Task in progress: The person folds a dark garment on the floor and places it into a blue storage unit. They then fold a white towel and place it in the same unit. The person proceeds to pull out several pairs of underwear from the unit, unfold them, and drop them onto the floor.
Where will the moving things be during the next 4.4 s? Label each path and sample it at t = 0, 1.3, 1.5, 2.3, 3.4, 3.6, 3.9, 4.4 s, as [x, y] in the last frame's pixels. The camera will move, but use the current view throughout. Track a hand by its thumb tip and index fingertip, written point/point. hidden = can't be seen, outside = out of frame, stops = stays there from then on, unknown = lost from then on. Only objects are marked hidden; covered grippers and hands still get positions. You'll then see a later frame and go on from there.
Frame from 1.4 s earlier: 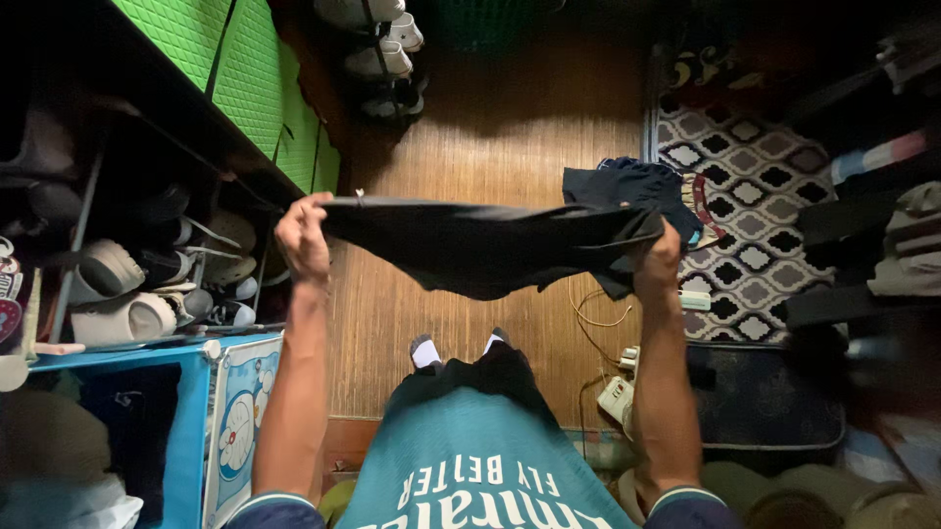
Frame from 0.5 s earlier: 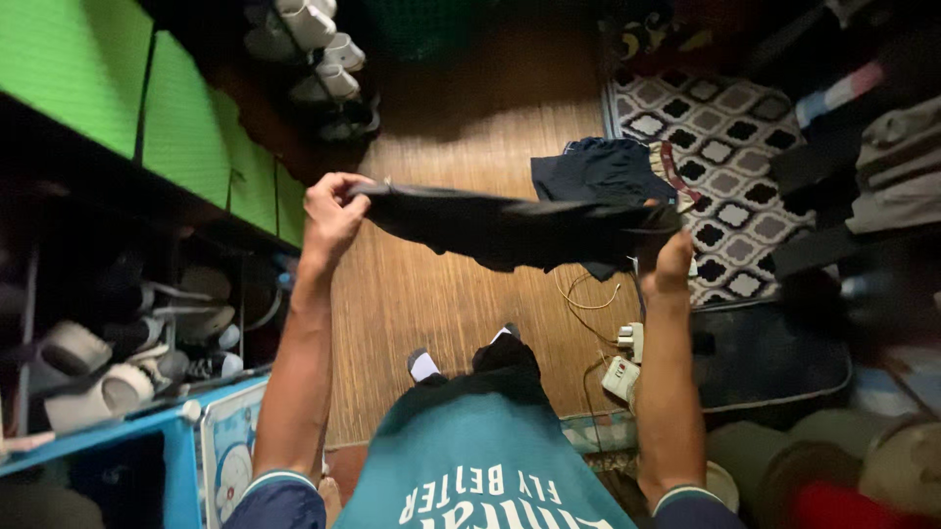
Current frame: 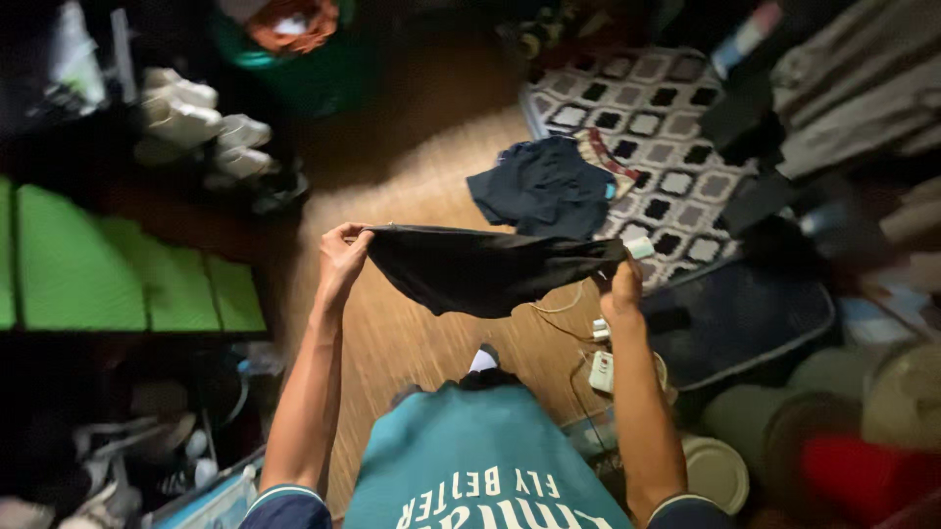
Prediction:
dark T-shirt: [488, 269] [534, 206] [542, 188] [510, 194] [510, 194] [510, 194] [510, 194] hidden
left hand: [368, 234]/[369, 231] [483, 112]/[484, 109] [489, 98]/[492, 98] [437, 211]/[433, 210] [351, 278]/[343, 269] [327, 346]/[318, 341] [311, 441]/[303, 441] outside
right hand: [619, 253]/[609, 245] [641, 214]/[635, 208] [639, 211]/[634, 202] [483, 281]/[481, 274] [417, 236]/[411, 235] [368, 278]/[362, 278] [307, 355]/[305, 357] [250, 448]/[246, 447]

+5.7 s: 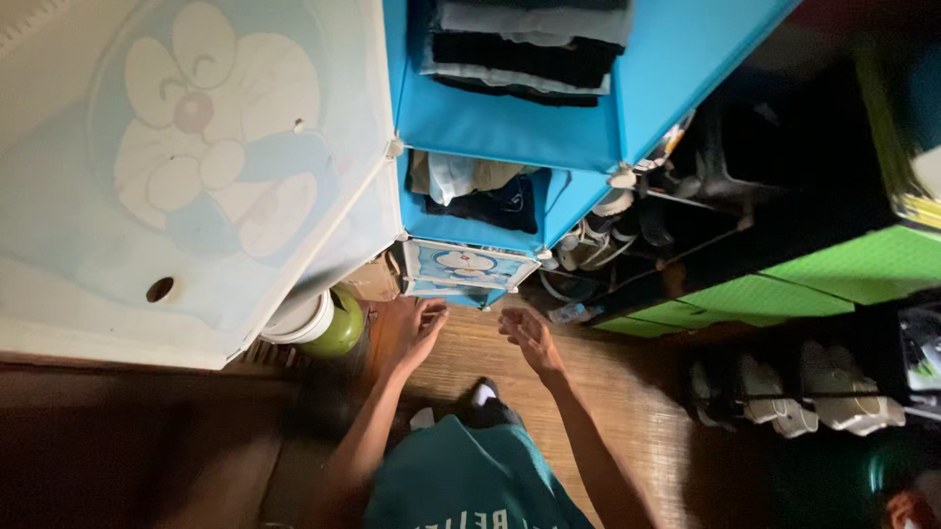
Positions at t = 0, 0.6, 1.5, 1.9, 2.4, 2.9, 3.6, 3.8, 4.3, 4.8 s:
tan shorts with white pockets: [463, 175] [463, 175] hidden hidden [501, 206] [517, 243] [515, 285] [528, 275] [537, 303] [559, 328]
left hand: [444, 314]/[442, 303] [461, 246]/[452, 234] [453, 178]/[432, 170] [486, 177]/[470, 163] [546, 249]/[541, 205] [487, 263]/[497, 281] [508, 241]/[537, 260] [522, 252]/[548, 270] [526, 274]/[547, 289] [546, 280]/[525, 245]
right hand: [509, 321]/[505, 314] [518, 267]/[514, 259] [522, 255]/[520, 253] [514, 246]/[526, 232] [521, 223]/[554, 194] [553, 264]/[566, 254] [583, 314]/[596, 295] [544, 286]/[568, 273] [554, 320]/[567, 304] [585, 358]/[590, 351]

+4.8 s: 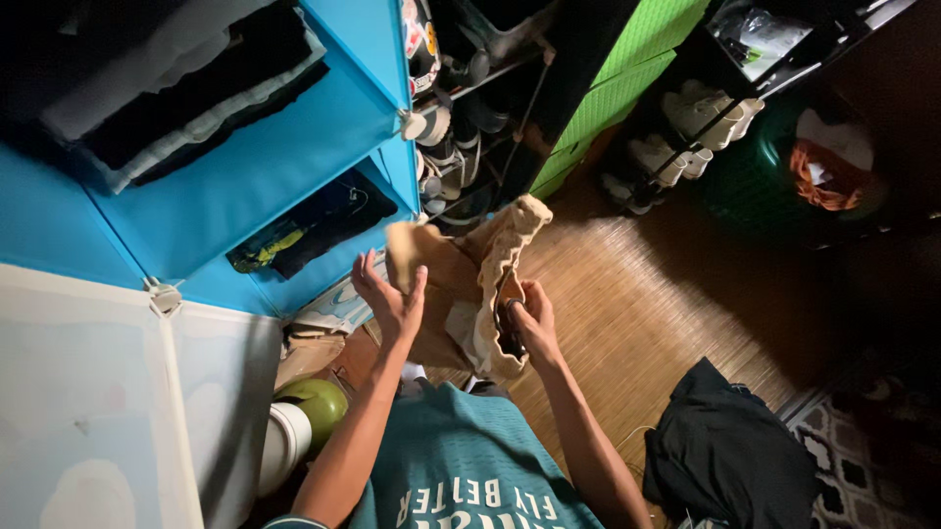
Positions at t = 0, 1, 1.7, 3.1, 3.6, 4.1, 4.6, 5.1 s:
tan shorts with white pockets: [473, 287] [509, 307] [521, 288] [638, 328] [688, 376] [734, 406] [718, 394] [766, 406]
left hand: [424, 268]/[382, 251] [535, 324]/[512, 291] [466, 299]/[442, 303] [628, 268]/[639, 256] [722, 315]/[735, 307] [768, 362]/[772, 350] [779, 354]/[781, 348] [857, 396]/[879, 386]
right hand: [510, 299]/[510, 288] [528, 313]/[524, 297] [599, 277]/[609, 273] [682, 394]/[694, 389] [708, 454]/[728, 453] [738, 480]/[755, 484] [709, 451]/[722, 454] [786, 483]/[790, 496]

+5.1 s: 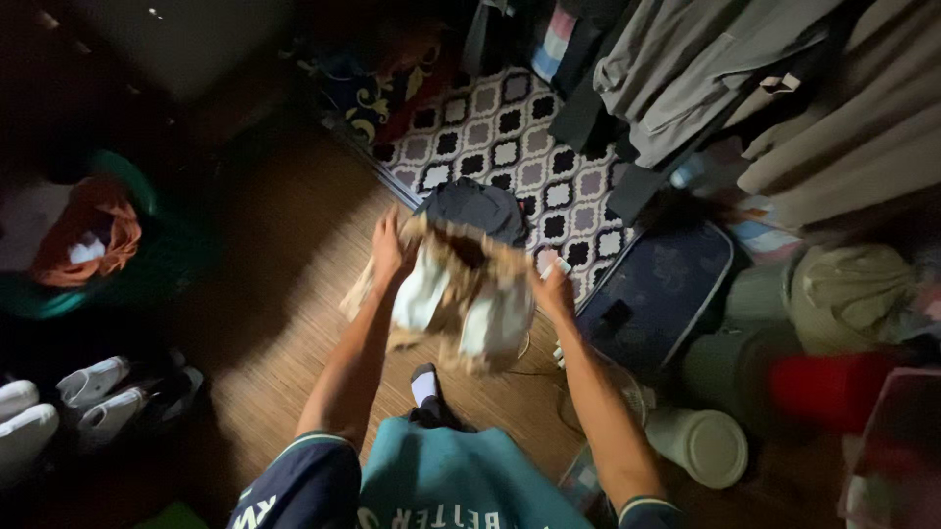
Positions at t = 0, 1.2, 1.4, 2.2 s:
tan shorts with white pockets: [453, 291] [481, 243] stops
left hand: [416, 238]/[399, 217] [422, 282]/[401, 267] [418, 307]/[395, 296] [430, 478]/[403, 488]
right hand: [524, 282]/[536, 271] [494, 272]/[493, 255] [486, 277]/[483, 261] [430, 407]/[420, 398]

